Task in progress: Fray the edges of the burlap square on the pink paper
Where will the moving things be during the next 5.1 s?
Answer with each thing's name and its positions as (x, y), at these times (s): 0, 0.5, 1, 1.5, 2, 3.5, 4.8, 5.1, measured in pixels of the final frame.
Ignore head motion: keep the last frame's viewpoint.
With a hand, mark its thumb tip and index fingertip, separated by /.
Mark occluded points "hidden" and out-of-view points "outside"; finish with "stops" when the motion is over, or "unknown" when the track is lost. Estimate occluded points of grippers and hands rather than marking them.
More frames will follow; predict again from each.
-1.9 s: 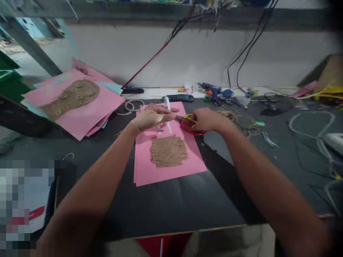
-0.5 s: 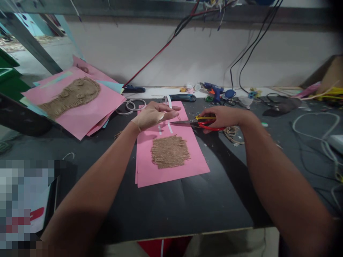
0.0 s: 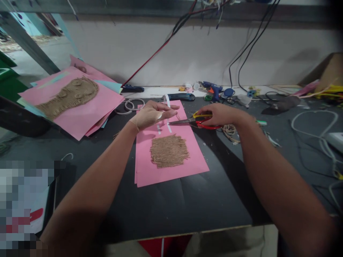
red and yellow scissors: (195, 121) (192, 122) (192, 121) (191, 121) (197, 113) (198, 117) stops
white tape roll: (167, 101) (168, 102) (167, 101) (167, 102) (158, 96) (158, 110) (156, 110) (156, 110)
left hand: (179, 114)/(178, 115) (178, 115)/(178, 115) (178, 115)/(177, 116) (177, 115)/(177, 117) (172, 105)/(171, 106) (161, 111)/(162, 107) (154, 108)/(154, 102) (156, 110)/(155, 105)
right hand: (200, 125)/(195, 118) (196, 125)/(192, 119) (194, 125)/(192, 119) (194, 124)/(193, 120) (195, 115)/(200, 111) (176, 127)/(169, 128) unknown

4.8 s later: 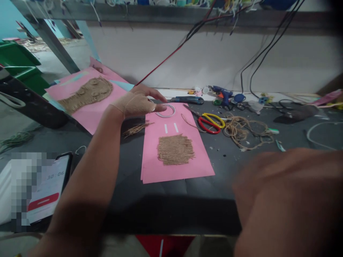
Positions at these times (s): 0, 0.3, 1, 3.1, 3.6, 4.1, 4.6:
left hand: (164, 109)/(164, 103) (166, 111)/(165, 106) (166, 120)/(167, 114) (185, 127)/(188, 121) (171, 118)/(170, 113) stops

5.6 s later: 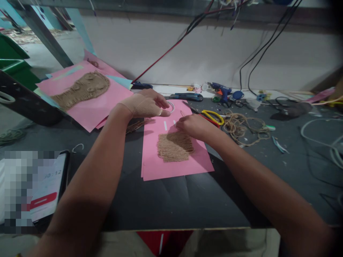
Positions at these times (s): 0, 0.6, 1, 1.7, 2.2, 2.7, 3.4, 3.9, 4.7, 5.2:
left hand: (169, 116)/(168, 110) (170, 116)/(168, 110) (169, 116)/(168, 110) (170, 116)/(168, 110) (169, 116)/(168, 110) (170, 117)/(168, 111) (169, 118)/(169, 112) (170, 125)/(170, 121) stops

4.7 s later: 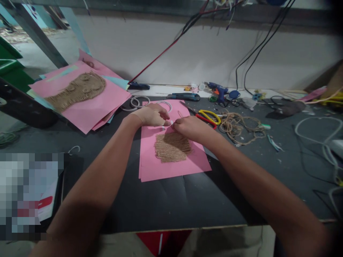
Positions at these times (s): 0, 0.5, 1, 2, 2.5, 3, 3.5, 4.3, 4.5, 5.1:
smartphone with lit timer screen: (41, 191) (41, 191) (41, 191) (41, 191) (40, 178) (40, 161) (40, 161) (54, 147) (55, 148) (58, 144)
left hand: (169, 125)/(168, 121) (168, 126)/(168, 124) (160, 126)/(160, 125) stops
right hand: (180, 128)/(177, 130) (179, 129)/(177, 130) (176, 129)/(173, 130) (54, 228)/(50, 228) unknown

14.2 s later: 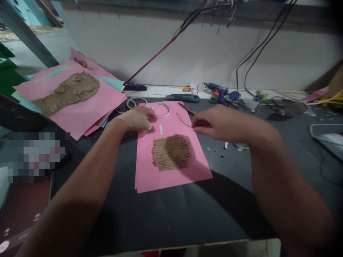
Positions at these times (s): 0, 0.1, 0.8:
right hand: (196, 131)/(198, 134) (184, 131)/(184, 135) (164, 133)/(160, 136)

